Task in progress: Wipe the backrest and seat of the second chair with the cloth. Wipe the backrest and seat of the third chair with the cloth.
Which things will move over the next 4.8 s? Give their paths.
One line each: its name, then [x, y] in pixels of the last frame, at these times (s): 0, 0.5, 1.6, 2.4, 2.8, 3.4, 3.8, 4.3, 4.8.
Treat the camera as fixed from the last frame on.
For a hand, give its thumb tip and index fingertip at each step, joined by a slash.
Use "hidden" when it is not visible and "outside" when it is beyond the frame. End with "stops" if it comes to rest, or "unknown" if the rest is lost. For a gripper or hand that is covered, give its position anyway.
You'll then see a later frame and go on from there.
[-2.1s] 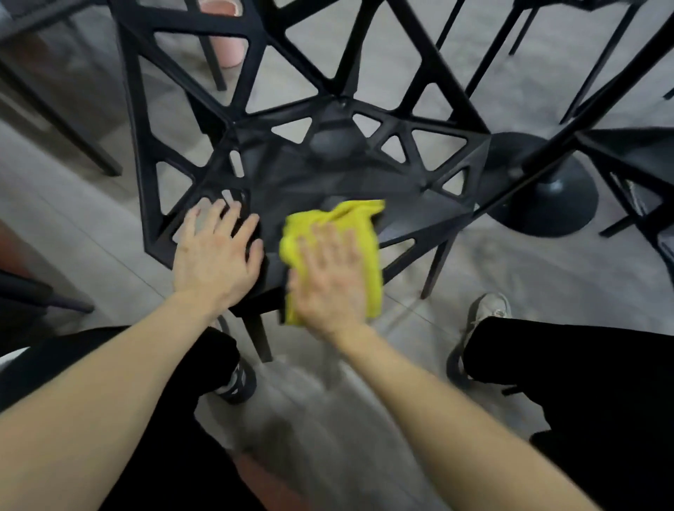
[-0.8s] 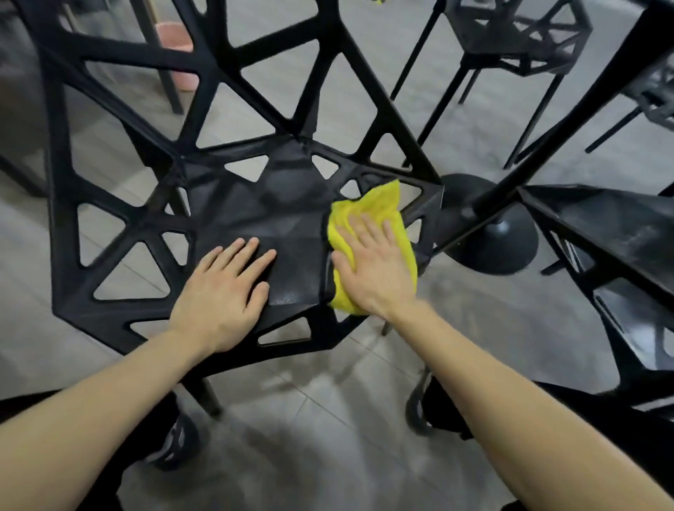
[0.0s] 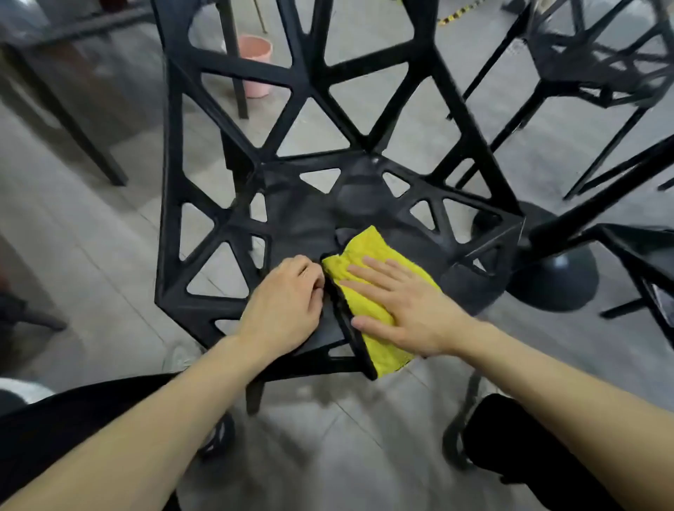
yellow and black cloth: [379, 295] [305, 250] [373, 261] [488, 306] [524, 319] [560, 404] [615, 451] outside outside
black lattice chair: [332, 216] [344, 214] [345, 172] [390, 132] [429, 129] [445, 119] stops
left hand: [317, 289]/[315, 287] [252, 327]/[253, 247] [340, 310]/[286, 273] [453, 225]/[410, 218] [532, 201]/[481, 209] [566, 391]/[538, 329] [623, 433]/[596, 420] outside outside
right hand: [353, 321]/[342, 282] [265, 253]/[281, 225] [354, 266]/[356, 247] [487, 277]/[504, 300] [523, 288]/[526, 303] [614, 386]/[580, 377] outside/[658, 415] outside outside

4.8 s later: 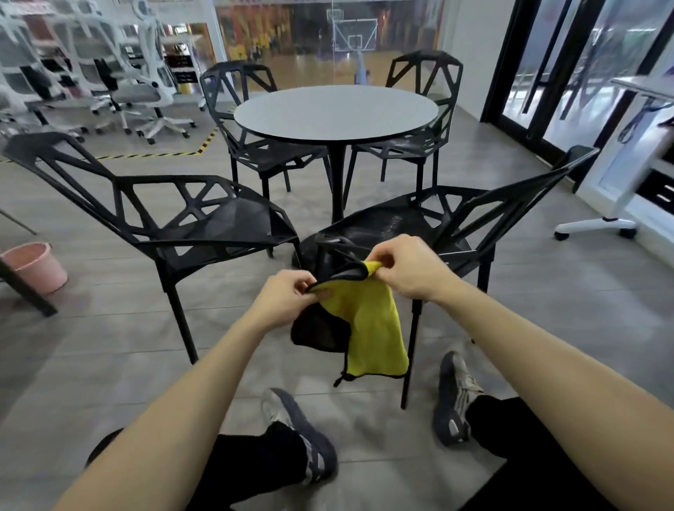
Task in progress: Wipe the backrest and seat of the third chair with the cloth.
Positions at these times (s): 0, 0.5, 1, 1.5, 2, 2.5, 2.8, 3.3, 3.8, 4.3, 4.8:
yellow and black cloth: [356, 318] [319, 306] [339, 293] [332, 300] [326, 295] [343, 320] [340, 296] [397, 326] [419, 297] [447, 304] [432, 301]
black lattice chair: [421, 227] [421, 227] [421, 227] [421, 227] [421, 227] [421, 227] [421, 227] [421, 227] [428, 235] [475, 238] [474, 251]
left hand: [334, 292]/[318, 296] [292, 272]/[288, 264] [289, 283]/[304, 272] [303, 275]/[298, 268] [287, 271]/[287, 260] [320, 296]/[332, 303] [306, 287]/[300, 255] [346, 287]/[346, 278] [360, 251]/[364, 254] [468, 252]/[451, 258] [397, 269]/[388, 266]
right hand: [379, 271]/[366, 273] [343, 265]/[339, 262] [326, 259]/[360, 255] [347, 265]/[351, 269] [351, 274]/[380, 263] [367, 325]/[369, 324] [374, 284]/[387, 254] [404, 301]/[412, 301] [430, 282]/[436, 280] [455, 291]/[461, 291] [444, 282]/[449, 281]

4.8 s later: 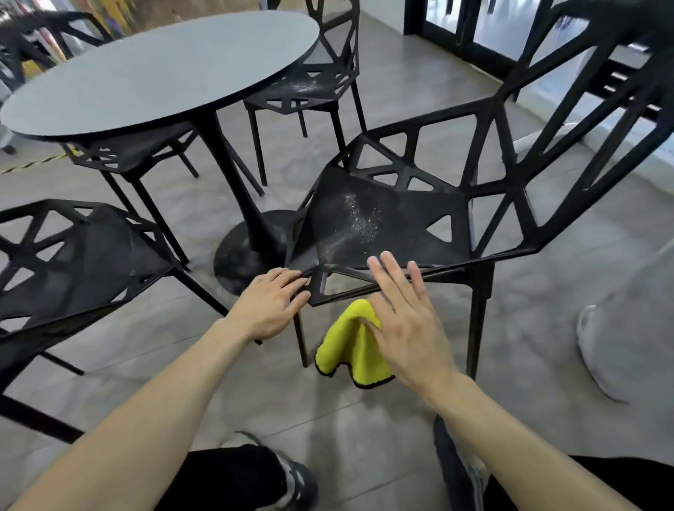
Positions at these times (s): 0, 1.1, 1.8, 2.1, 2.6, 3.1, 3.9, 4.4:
yellow and black cloth: [354, 343] [387, 469] [498, 425] [507, 412] [495, 416] [510, 369] [438, 300] [420, 249]
black lattice chair: [411, 223] [386, 319] [370, 341] [351, 377] [310, 412] [319, 392] [314, 342] [316, 340]
left hand: [307, 291]/[302, 279] [300, 398]/[279, 365] [369, 448]/[336, 453] outside outside [467, 383]/[468, 347] [378, 221]/[368, 202] [388, 210]/[376, 226]
right hand: [365, 309]/[374, 303] [400, 416]/[408, 419] [502, 380]/[507, 366] [494, 367]/[498, 359] [463, 365]/[477, 357] [471, 331]/[488, 322] [464, 257]/[473, 282] [430, 226]/[445, 240]

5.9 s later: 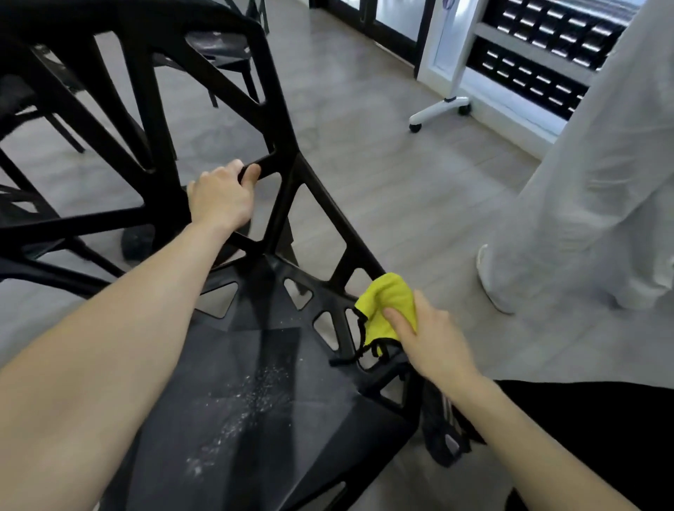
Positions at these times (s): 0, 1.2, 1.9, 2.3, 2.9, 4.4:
yellow and black cloth: [385, 311] [178, 221] outside [123, 31] outside outside
black lattice chair: [221, 332] [215, 321] [227, 313] stops
left hand: [254, 163]/[241, 184] [67, 269]/[58, 212] [60, 270]/[57, 209] [60, 271]/[60, 212] [65, 270]/[64, 209] [17, 249]/[22, 261]
right hand: [389, 306]/[410, 311] [223, 240]/[182, 196] [120, 19]/outside [138, 55]/outside [166, 5]/outside outside

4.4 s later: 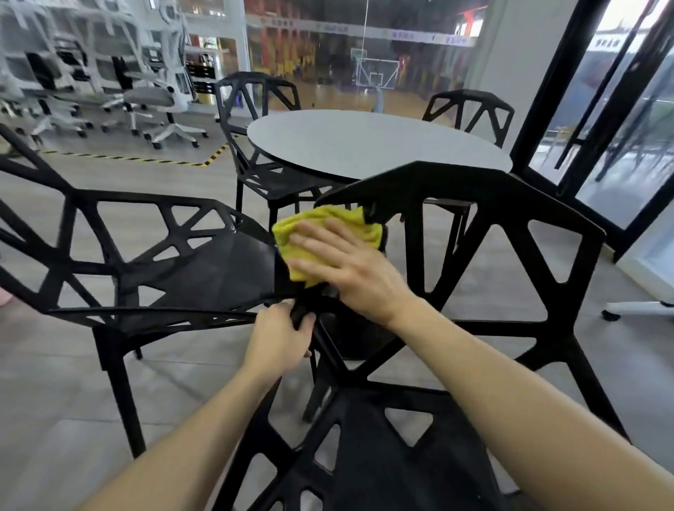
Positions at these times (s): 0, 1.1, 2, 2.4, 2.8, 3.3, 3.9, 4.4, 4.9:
yellow and black cloth: [324, 242] [360, 299] [425, 286] [446, 311] [504, 203] [535, 267] [547, 243] [584, 302] [544, 336]
left hand: [309, 312]/[307, 322] [286, 352]/[301, 344] [289, 345]/[299, 340] [300, 350]/[313, 306] [401, 358]/[386, 295] [402, 368]/[394, 297] [398, 374]/[394, 300] [397, 375]/[394, 298] [390, 381]/[394, 302]
right hand: [329, 256]/[295, 249] [367, 311]/[349, 286] [450, 310]/[418, 290] [451, 339]/[438, 296] [468, 228]/[482, 197] [530, 282]/[518, 256] [547, 262]/[536, 234] [566, 314]/[585, 279] [550, 356]/[560, 314]

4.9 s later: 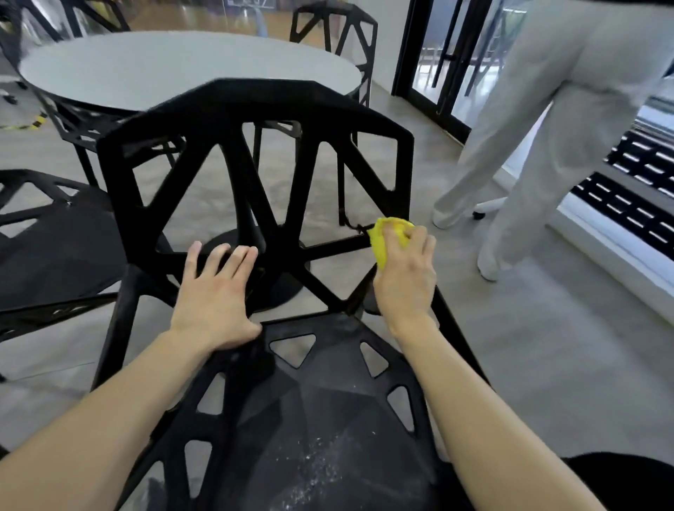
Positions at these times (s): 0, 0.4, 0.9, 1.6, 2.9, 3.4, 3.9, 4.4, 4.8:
yellow and black cloth: [389, 244] [387, 263] [338, 320] [321, 311] [240, 329] [271, 329] [330, 320] [337, 327] [237, 315]
left hand: [260, 324]/[252, 246] [257, 325]/[249, 247] [249, 325]/[245, 246] [163, 373]/[172, 359] [164, 375]/[175, 354] [153, 368]/[165, 308] [153, 364]/[116, 292] [151, 390]/[117, 327] [148, 391]/[118, 324]
right hand: [396, 261]/[398, 221] [390, 250]/[404, 246] [336, 304]/[340, 295] [320, 311]/[311, 292] [226, 328]/[234, 305] [284, 349]/[274, 327] [330, 343]/[328, 315] [336, 340]/[336, 309] [231, 322]/[239, 286]

